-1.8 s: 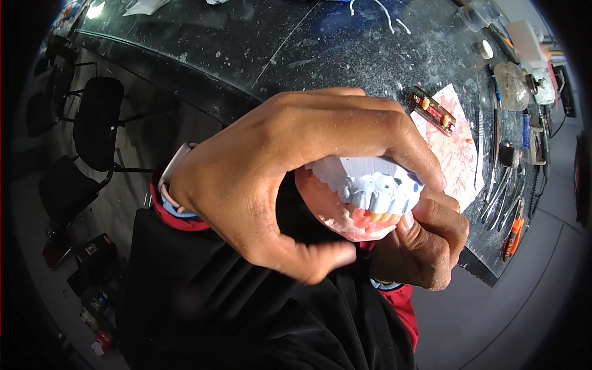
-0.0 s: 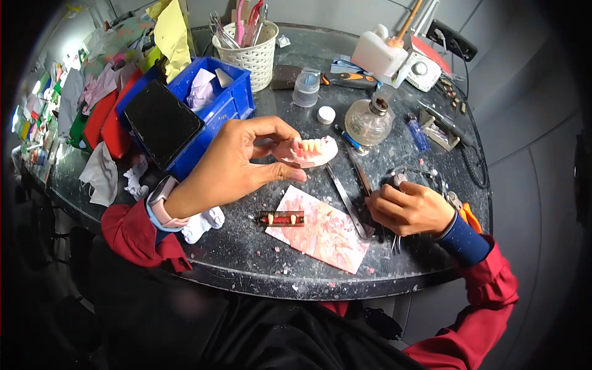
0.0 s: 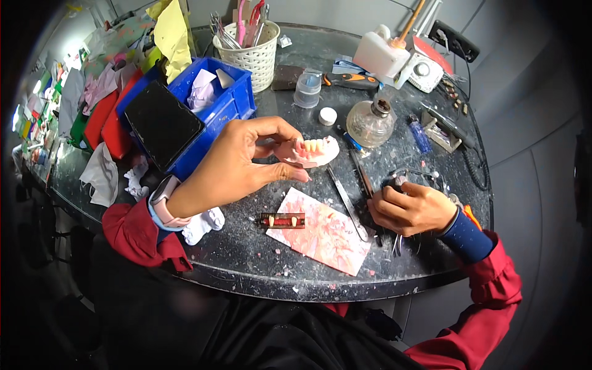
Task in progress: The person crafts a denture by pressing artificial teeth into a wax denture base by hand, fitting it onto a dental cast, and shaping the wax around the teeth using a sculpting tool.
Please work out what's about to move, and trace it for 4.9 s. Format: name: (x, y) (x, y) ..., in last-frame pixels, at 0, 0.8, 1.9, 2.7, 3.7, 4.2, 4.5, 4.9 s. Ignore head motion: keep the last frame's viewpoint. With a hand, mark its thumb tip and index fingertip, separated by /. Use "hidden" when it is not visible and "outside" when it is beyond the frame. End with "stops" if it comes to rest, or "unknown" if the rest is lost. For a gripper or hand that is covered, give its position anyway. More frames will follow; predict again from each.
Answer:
pink lower dental cast with wax and teeth: (308, 153) (307, 161) (303, 164) stops
wax knife with brown handle: (365, 183) (418, 123) (422, 126) (422, 129) (414, 128) (399, 137) (324, 172) (311, 172)
left hand: (299, 178)/(301, 150) (302, 182)/(304, 160) (304, 184)/(304, 161) (302, 188)/(302, 164) (294, 190)/(294, 168) (302, 185)/(304, 165) stops
right hand: (388, 213)/(382, 206) (435, 140)/(433, 124) (445, 142)/(445, 125) (441, 146)/(441, 127) (425, 146)/(426, 129) (423, 163)/(425, 142) (352, 216)/(355, 198) (351, 215)/(348, 197)

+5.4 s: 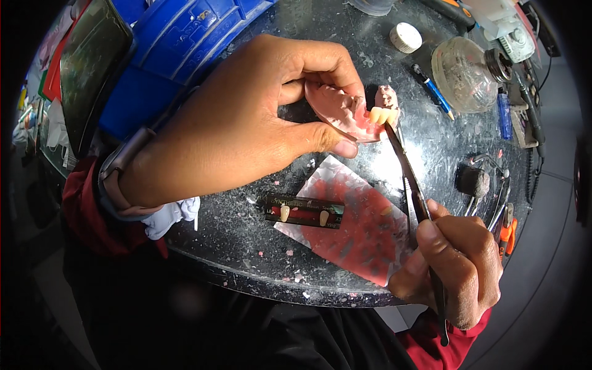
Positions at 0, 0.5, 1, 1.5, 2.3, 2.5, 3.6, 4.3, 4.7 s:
pink lower dental cast with wax and teeth: (354, 113) (346, 115) (350, 106) (358, 110) (353, 110) (355, 111) (352, 110) (354, 115) (383, 175)
wax knife with brown handle: (425, 222) (429, 212) (431, 209) (433, 219) (430, 212) (435, 214) (446, 208) (465, 212) (453, 182)
left hand: (341, 154)/(357, 113) (333, 150)/(348, 110) (340, 147)/(354, 104) (341, 148)/(359, 106) (336, 146)/(352, 108) (341, 148)/(358, 109) (338, 144)/(355, 108) (335, 155)/(353, 111) (362, 217)/(375, 167)
right hand: (423, 241)/(431, 221) (435, 232)/(438, 213) (432, 232)/(437, 212) (436, 242)/(439, 229) (438, 232)/(435, 225) (438, 237)/(444, 224) (445, 240)/(458, 215) (460, 209)/(466, 196) (454, 198)/(464, 183)

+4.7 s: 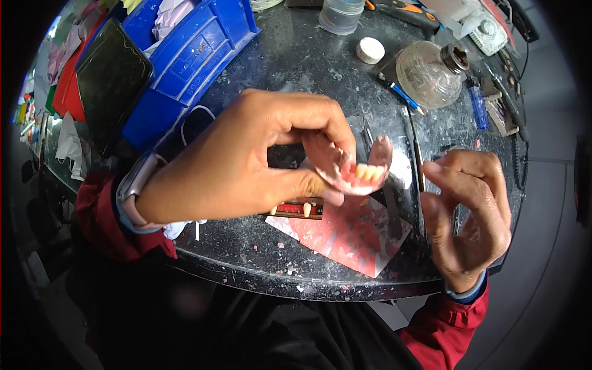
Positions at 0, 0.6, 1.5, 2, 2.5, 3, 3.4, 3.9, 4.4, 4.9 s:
pink lower dental cast with wax and teeth: (352, 166) (354, 189) (349, 187) (354, 204) (355, 205) (354, 204) (351, 204) (346, 205) stops
left hand: (338, 203)/(344, 161) (340, 218)/(348, 188) (330, 215)/(349, 181) (328, 231)/(345, 205) (343, 231)/(360, 200) (340, 227)/(360, 201) (342, 228)/(352, 207) (346, 234)/(344, 204) stops
right hand: (423, 182)/(427, 165) (376, 210)/(394, 189) (371, 223)/(382, 184) (384, 239)/(384, 204) (376, 226)/(379, 204) (387, 227)/(386, 201) (370, 246)/(386, 208) (367, 236)/(380, 208) (362, 238)/(377, 210) (359, 234)/(377, 209)

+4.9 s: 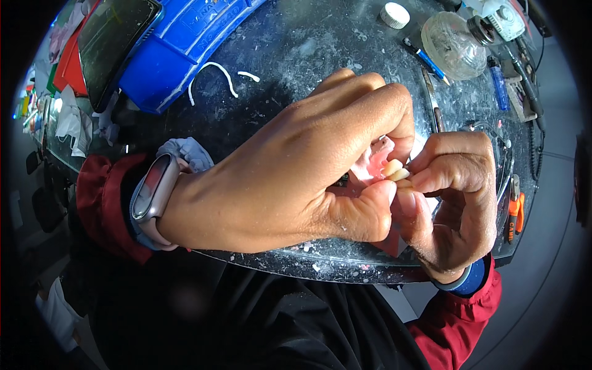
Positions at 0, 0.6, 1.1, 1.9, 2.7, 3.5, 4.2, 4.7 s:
pink lower dental cast with wax and teeth: (379, 164) (382, 163) (378, 158) (380, 160) (371, 145) (389, 164) (390, 168) (389, 174)
left hand: (382, 197)/(378, 163) (384, 196)/(381, 162) (389, 196)/(376, 159) (383, 196)/(381, 162) (384, 187)/(371, 145) (399, 232)/(406, 150) (394, 225)/(403, 157) (385, 228)/(402, 167)
right hand: (393, 201)/(414, 173) (393, 195)/(417, 184) (378, 189)/(413, 169) (394, 187)/(415, 177) (413, 196)/(426, 181) (433, 184)/(420, 164) (434, 191)/(425, 156) (425, 200)/(429, 182)

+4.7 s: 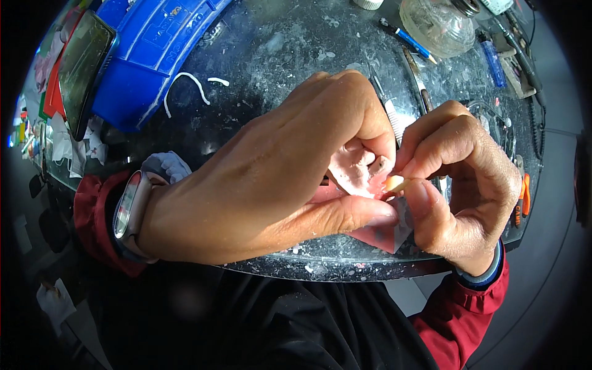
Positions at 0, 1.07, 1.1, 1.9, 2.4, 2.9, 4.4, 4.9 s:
pink lower dental cast with wax and teeth: (367, 171) (367, 171) (367, 172) (365, 167) (363, 171) (366, 170) (356, 164) (359, 150)
left hand: (370, 229)/(380, 162) (372, 229)/(376, 159) (373, 229)/(377, 159) (379, 235)/(381, 154) (383, 238)/(375, 162) (386, 235)/(378, 160) (333, 198)/(351, 158) (347, 187)/(356, 144)
right hand: (410, 198)/(414, 176) (406, 210)/(408, 163) (404, 210)/(408, 163) (415, 206)/(404, 168) (405, 202)/(409, 171) (405, 194)/(406, 170) (379, 179)/(393, 159) (404, 168)/(393, 152)

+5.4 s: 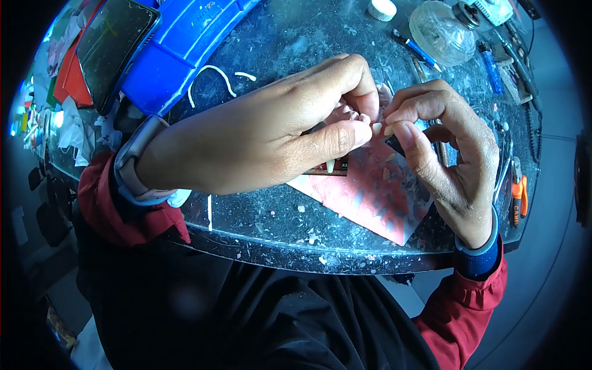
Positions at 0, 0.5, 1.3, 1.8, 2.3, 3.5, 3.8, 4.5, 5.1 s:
pink lower dental cast with wax and teeth: (363, 120) (364, 111) (364, 109) (360, 107) (360, 105) (345, 108) (338, 112) (344, 109) (344, 108)
left hand: (363, 135)/(363, 122) (366, 120)/(363, 115) (364, 119)/(363, 115) (363, 111)/(361, 111) (361, 113)/(356, 111) (335, 135)/(353, 111) (342, 135)/(345, 117) (349, 131)/(356, 121) (347, 130)/(354, 121)
right hand: (398, 132)/(399, 118) (389, 124)/(397, 112) (393, 129)/(391, 114) (396, 121)/(386, 95) (384, 115)/(389, 105) (379, 147)/(382, 117) (367, 140)/(373, 122) (378, 142)/(379, 124) (368, 140)/(370, 127)

